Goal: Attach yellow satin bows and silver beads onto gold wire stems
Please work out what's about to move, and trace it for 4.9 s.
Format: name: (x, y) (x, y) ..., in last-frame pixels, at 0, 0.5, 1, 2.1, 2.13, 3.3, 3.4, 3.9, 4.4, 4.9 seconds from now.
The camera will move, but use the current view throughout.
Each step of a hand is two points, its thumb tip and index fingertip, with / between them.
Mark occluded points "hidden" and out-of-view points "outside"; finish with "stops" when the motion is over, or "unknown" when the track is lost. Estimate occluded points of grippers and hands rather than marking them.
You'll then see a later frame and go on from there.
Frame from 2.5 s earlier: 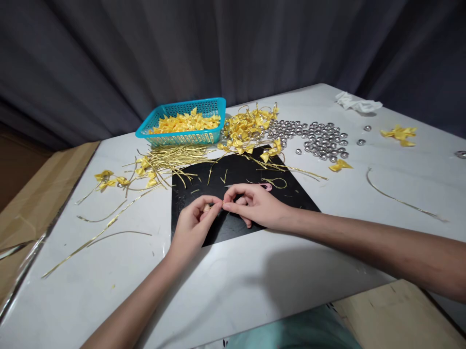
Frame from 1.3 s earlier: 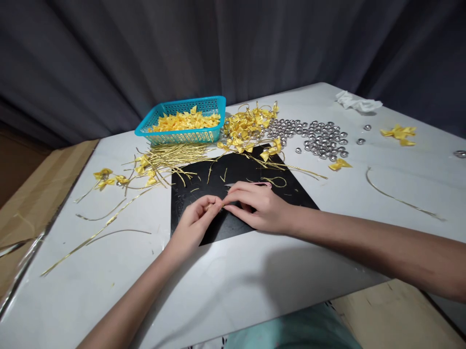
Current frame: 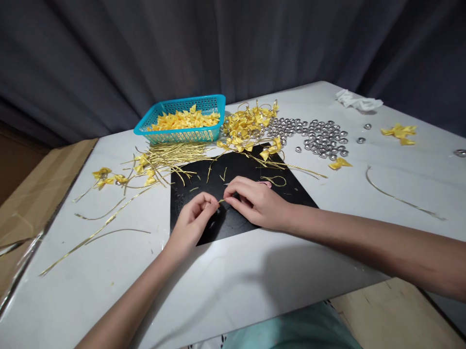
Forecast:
gold wire stem: (221, 201) (219, 201) (219, 201) (220, 201) (220, 201) (224, 201) (224, 198) (219, 193) stops
pink thread snips: (257, 184) (257, 184) (257, 184) (257, 184) (257, 184) (257, 184) (257, 184) (244, 178) (243, 182) (233, 200)
right hand: (228, 200)/(227, 203) (228, 199)/(228, 203) (229, 199)/(229, 203) (231, 197)/(231, 203) (231, 197)/(231, 203) (231, 195)/(232, 200) (233, 187)/(234, 187) (242, 178)/(247, 182) (229, 182)/(243, 196) (225, 194)/(235, 213)

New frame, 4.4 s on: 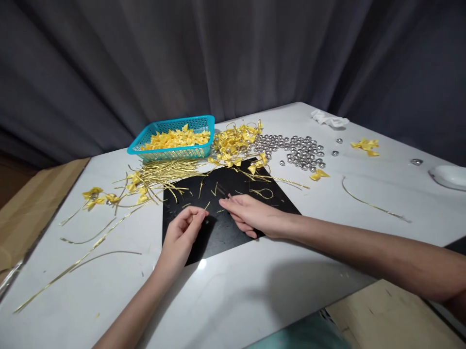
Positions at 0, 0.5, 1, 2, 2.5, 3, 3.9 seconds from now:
pink thread snips: (230, 198) (222, 216) (222, 218) (224, 222) (228, 218) (227, 223) (224, 221)
left hand: (208, 209)/(208, 217) (207, 209)/(206, 218) (206, 209)/(204, 220) (206, 211)/(203, 223) (206, 209)/(205, 220) (208, 211)/(206, 222) (208, 212)/(204, 226)
right hand: (218, 197)/(232, 210) (215, 210)/(225, 227) (213, 211)/(226, 228) (213, 211)/(227, 226) (216, 205)/(228, 222) (214, 209)/(228, 226) (212, 210)/(229, 225)

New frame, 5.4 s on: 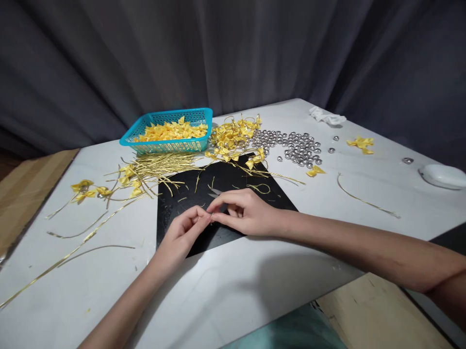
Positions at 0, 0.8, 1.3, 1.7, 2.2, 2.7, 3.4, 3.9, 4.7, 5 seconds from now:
gold wire stem: hidden (211, 210) (215, 187) (220, 198) (212, 220) (214, 204) (220, 225) (225, 218) (222, 215) (223, 211)
left hand: (213, 213)/(207, 228) (210, 211)/(208, 224) (198, 207)/(196, 215) (201, 219)/(199, 226) (210, 225)/(211, 227) (198, 216)/(199, 219) (209, 222)/(210, 224) (206, 221)/(208, 222) (178, 159)/(183, 160) (174, 130)/(171, 126)
right hand: (213, 218)/(211, 217) (213, 205)/(217, 206) (234, 168)/(234, 171) (241, 178)/(242, 180) (214, 225)/(208, 219) (231, 196)/(233, 200) (215, 221)/(208, 220) (221, 214)/(220, 218) (221, 207)/(211, 209) unknown

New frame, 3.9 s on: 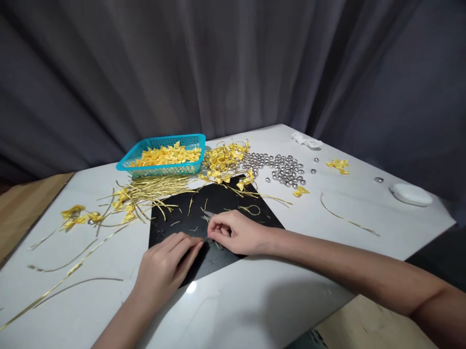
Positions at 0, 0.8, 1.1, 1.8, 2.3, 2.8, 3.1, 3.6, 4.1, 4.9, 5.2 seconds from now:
gold wire stem: (216, 243) (212, 240) (213, 236) (216, 228) (213, 227) (212, 231) (219, 234) (220, 234) (220, 235) (225, 236) (225, 236)
yellow satin bow: hidden hidden hidden (184, 174) (203, 212) (206, 228) (213, 218) (212, 215) (211, 220) stops
left hand: (197, 247)/(199, 247) (171, 185)/(176, 185) (169, 155)/(167, 151) (176, 170)/(175, 170) (197, 207)/(200, 208) (207, 215)/(205, 206) (210, 219)/(205, 213) (209, 215)/(208, 216) (207, 215)/(207, 214) (205, 220)/(205, 227) (204, 218)/(205, 227)
right hand: (211, 238)/(210, 243) (211, 232)/(202, 235) unknown

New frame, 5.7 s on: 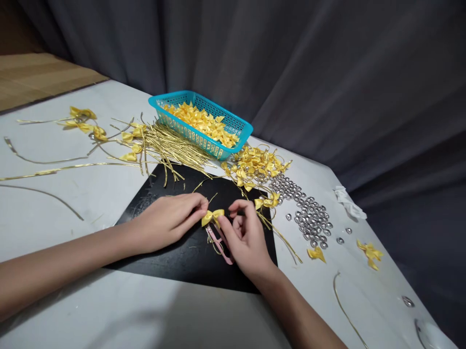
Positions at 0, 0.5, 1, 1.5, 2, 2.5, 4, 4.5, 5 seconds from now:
gold wire stem: (216, 248) (215, 248) (212, 236) (210, 226) (213, 229) (219, 230) (227, 222) (216, 231) (216, 232)
yellow satin bow: (213, 216) (218, 215) (208, 225) (191, 183) (197, 189) (197, 191) (206, 209) (208, 216) (208, 221)
left hand: (207, 211)/(201, 218) (210, 209)/(206, 217) (216, 225)/(212, 224) (195, 183)/(189, 182) (196, 190)/(199, 196) (198, 191)/(200, 197) (210, 218)/(215, 202) (209, 225)/(219, 209) (209, 230)/(220, 214)
right hand: (221, 217)/(225, 216) (213, 223)/(218, 236) (213, 231)/(208, 233) (220, 229)/(218, 234) (226, 220)/(227, 227) (230, 220)/(226, 228) (251, 214)/(248, 207) (228, 228)/(215, 222) (227, 231)/(214, 225)

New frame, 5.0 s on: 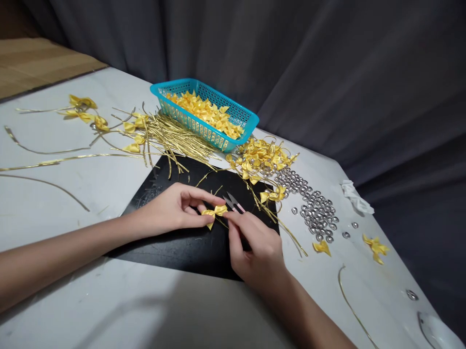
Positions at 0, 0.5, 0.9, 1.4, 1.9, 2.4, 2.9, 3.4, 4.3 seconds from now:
gold wire stem: (224, 224) (221, 224) hidden hidden hidden (223, 229) (220, 230) (220, 231) (221, 234)
left hand: (216, 223)/(226, 207) (215, 224)/(226, 209) (216, 228)/(223, 219) (217, 225)/(227, 214) (221, 226)/(227, 198) (222, 215)/(222, 201) (222, 210)/(220, 207) (222, 210)/(220, 209) (226, 210)/(212, 228)
right hand: (234, 224)/(220, 217) (230, 227)/(218, 220) (226, 234)/(214, 236) (229, 231)/(216, 229) (227, 230)/(216, 230) (236, 221)/(224, 213) (235, 217)/(225, 214) (235, 222)/(226, 221) (235, 225)/(224, 228)

